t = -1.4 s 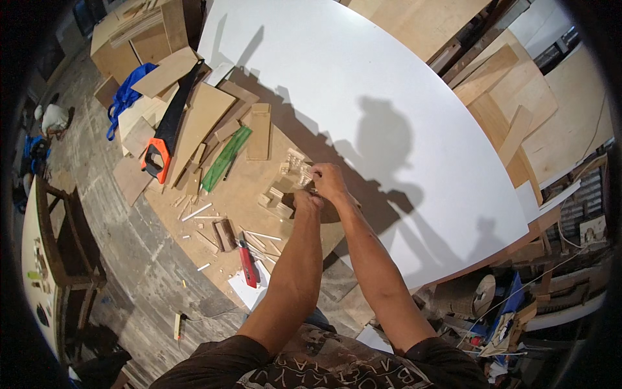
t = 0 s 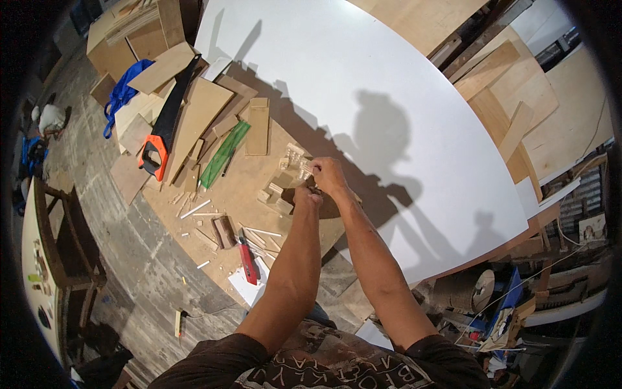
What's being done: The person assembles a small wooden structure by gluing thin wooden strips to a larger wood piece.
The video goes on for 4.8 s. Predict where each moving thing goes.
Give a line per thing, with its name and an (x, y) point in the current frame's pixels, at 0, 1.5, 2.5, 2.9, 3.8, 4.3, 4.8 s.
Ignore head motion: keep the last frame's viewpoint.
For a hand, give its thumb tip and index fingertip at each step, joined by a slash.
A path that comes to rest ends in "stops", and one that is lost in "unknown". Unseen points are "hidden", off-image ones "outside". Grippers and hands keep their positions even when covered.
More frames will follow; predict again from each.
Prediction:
left hand: (305, 175)/(306, 178) (307, 177)/(307, 178) (304, 178)/(303, 177) (304, 181)/(302, 179) (326, 209)/(337, 206) (239, 295)/(239, 298) (189, 261)/(189, 260)
right hand: (314, 167)/(310, 165) (314, 167)/(312, 164) (315, 167)/(311, 164) (313, 168)/(310, 165) (334, 165)/(330, 160) (341, 240)/(344, 232) (306, 277)/(309, 277)

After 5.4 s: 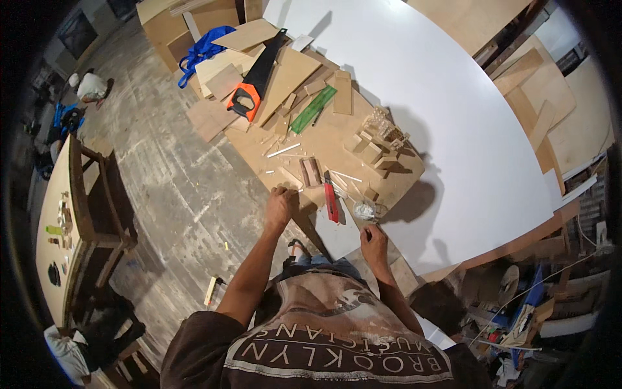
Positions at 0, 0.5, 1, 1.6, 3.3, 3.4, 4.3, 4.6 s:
red utility knife: (330, 198) (330, 198) (330, 198) (330, 198) (329, 193) (329, 193) (293, 208) (300, 204)
left hand: (291, 198)/(293, 192) (259, 166)/(256, 168) (288, 116)/(293, 103) (285, 176)/(288, 171) (290, 183)/(291, 177) stops
right hand: (364, 231)/(366, 229) (378, 227)/(379, 224) (342, 244)/(345, 241) (312, 186)/(309, 175) (327, 206)/(335, 199) (327, 206)/(336, 198) (285, 219)/(292, 216) (289, 217)/(298, 212)

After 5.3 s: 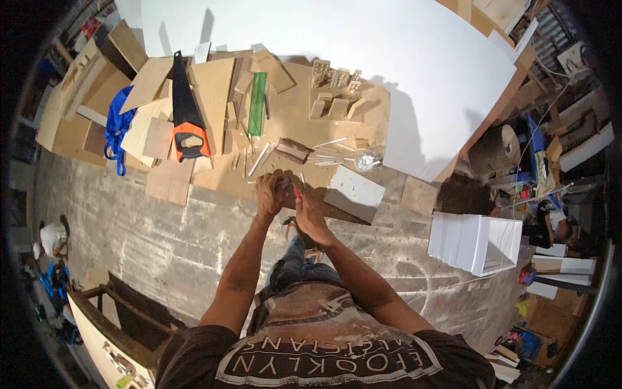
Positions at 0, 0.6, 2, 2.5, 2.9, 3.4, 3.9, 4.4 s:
red utility knife: (296, 193) (292, 197) (291, 198) (292, 199) stops
right hand: (297, 199)/(301, 193) (292, 204)/(297, 199) (291, 206)/(298, 204) (289, 207)/(297, 206) (290, 205)/(297, 209) (289, 201)/(293, 209) (289, 208)/(293, 212) (286, 211)/(292, 206)

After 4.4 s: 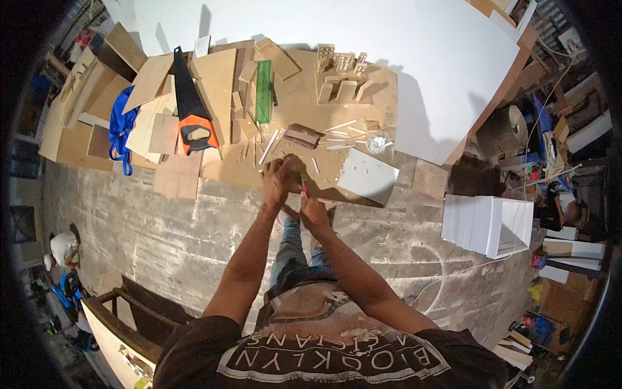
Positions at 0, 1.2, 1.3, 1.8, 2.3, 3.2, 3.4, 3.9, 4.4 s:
red utility knife: (305, 190) (351, 169) (351, 169) hidden hidden hidden hidden hidden hidden
brown sanding block: (303, 136) (297, 136) (302, 136) (299, 117) (312, 106) (301, 121) (303, 120) (306, 122) (302, 131)
small pale wood piece: hidden (264, 149) (272, 139) (277, 120) (305, 119) (286, 128) (294, 128) (295, 125) (291, 122)
left hand: (290, 173)/(290, 163) (270, 151)/(271, 146) (270, 141)/(271, 135) (274, 123)/(276, 119) (306, 120)/(307, 118) (287, 126)/(288, 122) (293, 131)/(293, 126) (295, 129)/(295, 121) (291, 123)/(295, 122)
right hand: (300, 198)/(305, 193) (312, 148)/(309, 131) (312, 144)/(306, 126) (302, 124)/(306, 111) (313, 114)/(313, 102) (306, 125)/(303, 116) (311, 125)/(306, 115) (313, 128)/(307, 116) (307, 139)/(306, 123)

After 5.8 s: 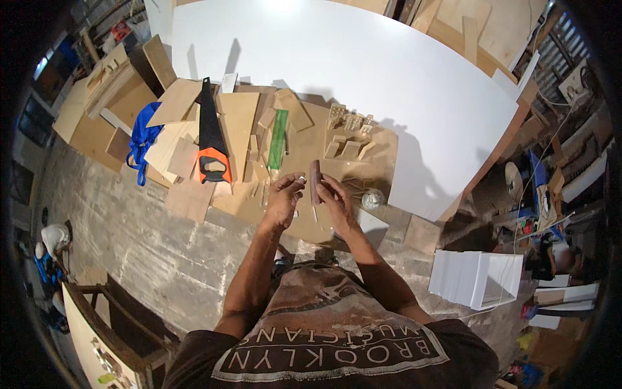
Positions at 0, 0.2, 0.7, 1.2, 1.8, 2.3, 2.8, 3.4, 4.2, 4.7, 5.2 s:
brown sanding block: (315, 182) (316, 182) (322, 173) (330, 165) (321, 187) (325, 162) (322, 180) (321, 187) (325, 180) (322, 173) (324, 185)
small pale wood piece: (302, 179) (307, 180) (317, 187) (312, 180) (311, 182) (321, 185) (315, 179) stops
left hand: (301, 182)/(303, 175) (305, 181)/(308, 178) (315, 186)/(318, 186) (310, 181)/(313, 176) (312, 181)/(314, 184) (322, 186)/(324, 187) (312, 182)/(314, 183) (314, 184)/(316, 186) (307, 181)/(308, 179) (311, 185)/(313, 182) (311, 179)/(313, 178)
right hand: (320, 186)/(320, 174) (321, 188)/(323, 175) (324, 179)/(327, 166) (334, 167)/(333, 158) (323, 194)/(323, 181) (328, 169)/(329, 157) (324, 185)/(323, 174) (322, 193)/(324, 183) (329, 185)/(328, 175) (322, 183)/(323, 168) (324, 191)/(326, 177)

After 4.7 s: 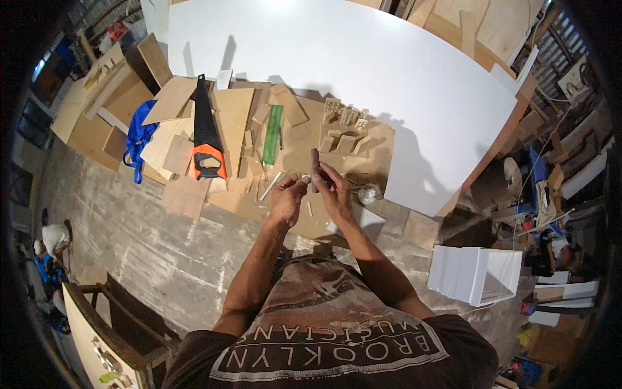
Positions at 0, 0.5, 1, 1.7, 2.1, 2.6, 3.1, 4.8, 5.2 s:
brown sanding block: (316, 168) (319, 180) (321, 170) (328, 145) (328, 139) (314, 172) (317, 174) (326, 182) (316, 196)
small pale wood piece: (306, 178) (307, 174) (307, 172) (314, 171) (312, 169) (307, 169) (309, 175) (296, 182) (298, 205)
left hand: (305, 180)/(307, 177) (305, 174)/(307, 173) (307, 172)/(308, 170) (317, 172)/(316, 170) (314, 173)/(314, 168) (308, 173)/(309, 166) (308, 178)/(308, 172) (300, 184)/(300, 179) (288, 198)/(290, 196)
right hand: (316, 178)/(317, 163) (318, 186)/(321, 172) (321, 178)/(326, 163) (332, 149)/(327, 145) (328, 148)/(326, 142) (315, 180)/(318, 165) (319, 181)/(320, 167) (328, 191)/(332, 177) (314, 205)/(315, 192)

